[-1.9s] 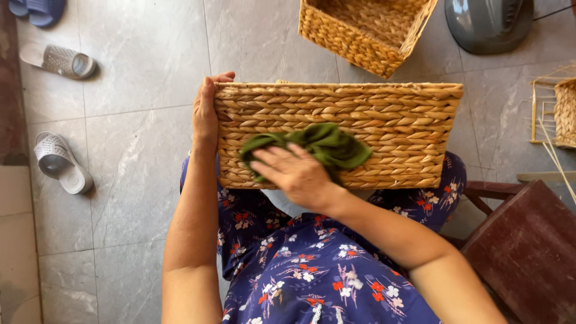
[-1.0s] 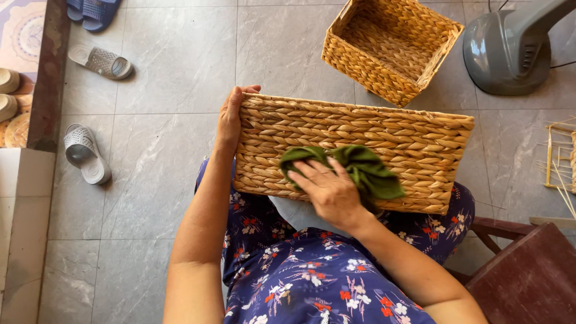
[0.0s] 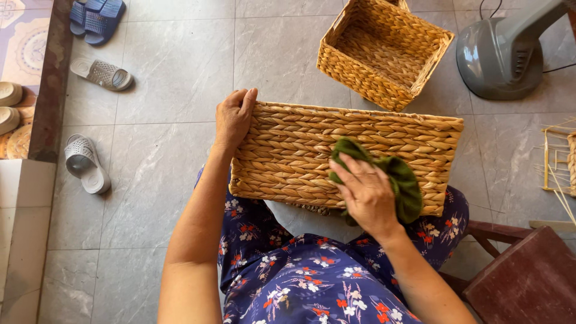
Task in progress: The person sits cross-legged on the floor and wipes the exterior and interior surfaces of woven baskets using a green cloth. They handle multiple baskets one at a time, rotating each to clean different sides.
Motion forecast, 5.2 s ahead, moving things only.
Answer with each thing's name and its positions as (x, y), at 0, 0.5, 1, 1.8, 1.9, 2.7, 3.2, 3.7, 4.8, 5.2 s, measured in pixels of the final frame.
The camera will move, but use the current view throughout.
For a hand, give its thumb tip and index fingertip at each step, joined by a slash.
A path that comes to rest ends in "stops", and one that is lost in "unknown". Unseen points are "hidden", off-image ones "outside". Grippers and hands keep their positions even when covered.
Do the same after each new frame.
green cloth: (378, 180) (420, 187) (407, 183) (399, 176) (409, 178) (384, 181) (397, 186) (391, 191) (406, 195) (415, 189)
right hand: (343, 183)/(338, 165) (391, 182)/(391, 168) (395, 179)/(391, 163) (391, 163)/(383, 147) (415, 166)/(409, 150) (371, 175)/(362, 157) (377, 177)/(371, 159) (389, 177)/(380, 163) (411, 183)/(401, 168) (394, 183)/(388, 163)

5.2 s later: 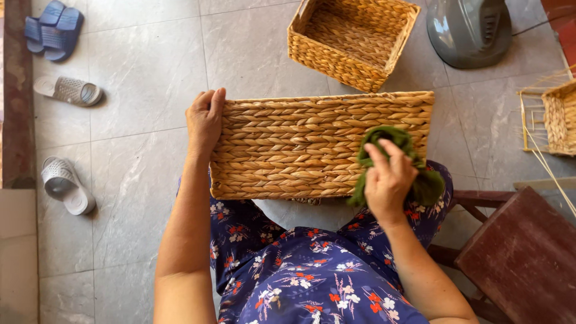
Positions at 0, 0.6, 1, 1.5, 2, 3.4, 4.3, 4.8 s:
large rectangular woven basket: (320, 147) (326, 140) (326, 139) (305, 118) (303, 138) (315, 147) (301, 157) (302, 157)
green cloth: (396, 168) (380, 171) (410, 184) (396, 188) (456, 156) (338, 158) (349, 158) (263, 162)
left hand: (221, 90)/(220, 104) (217, 78)/(220, 78) (228, 90)/(242, 91) (213, 126)/(204, 98) (221, 121)/(223, 135) (223, 143)/(228, 159) (214, 147)/(222, 162) (213, 143)/(220, 159)
right hand: (376, 164)/(367, 145) (381, 164)/(371, 151) (433, 162)/(440, 144) (419, 169)/(419, 154) (511, 157)/(498, 139) (343, 154)/(356, 153) (348, 149)/(355, 146) (266, 176)/(269, 162)

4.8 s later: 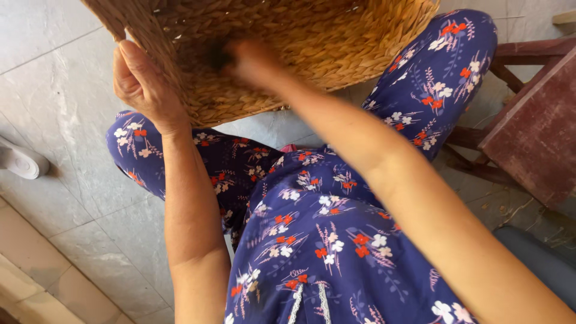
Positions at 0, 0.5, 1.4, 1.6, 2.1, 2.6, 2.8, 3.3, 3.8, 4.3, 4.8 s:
large rectangular woven basket: (270, 38) (270, 38) (267, 46) (269, 50) (278, 41) (288, 44) (289, 45) (294, 42) (290, 41) stops
green cloth: (219, 54) (346, 22) (333, 52) (333, 54) (242, 94) (268, 87) (232, 94) (255, 87) (284, 61) (229, 66) (271, 45)
left hand: (122, 48)/(150, 71) (126, 50)/(155, 73) (123, 53)/(150, 75) (123, 50)/(149, 70) (124, 52)/(151, 72) (136, 51)/(159, 70) (137, 53)/(158, 71) (146, 52)/(165, 66) (145, 50)/(166, 70) (141, 50)/(163, 68) (141, 48)/(164, 64)
right hand: (230, 75)/(228, 53) (344, 23)/(342, 7) (348, 60)/(334, 41) (344, 65)/(340, 45) (264, 104)/(248, 83) (245, 106)/(240, 86) (237, 124)/(212, 108) (250, 103)/(235, 85) (303, 57)/(295, 39) (240, 76)/(217, 65) (267, 60)/(256, 41)

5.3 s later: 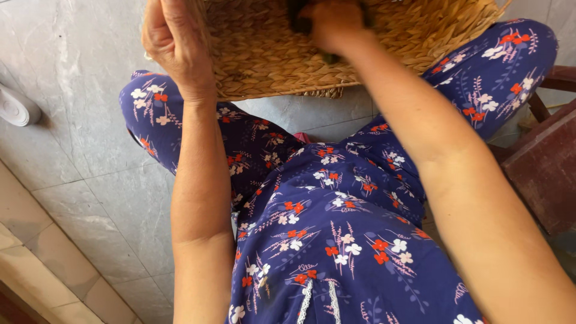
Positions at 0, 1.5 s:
green cloth: (320, 18) (281, 31)
left hand: outside/(187, 26) outside/(177, 17)
right hand: (317, 32)/(301, 16) (267, 57)/(246, 43)

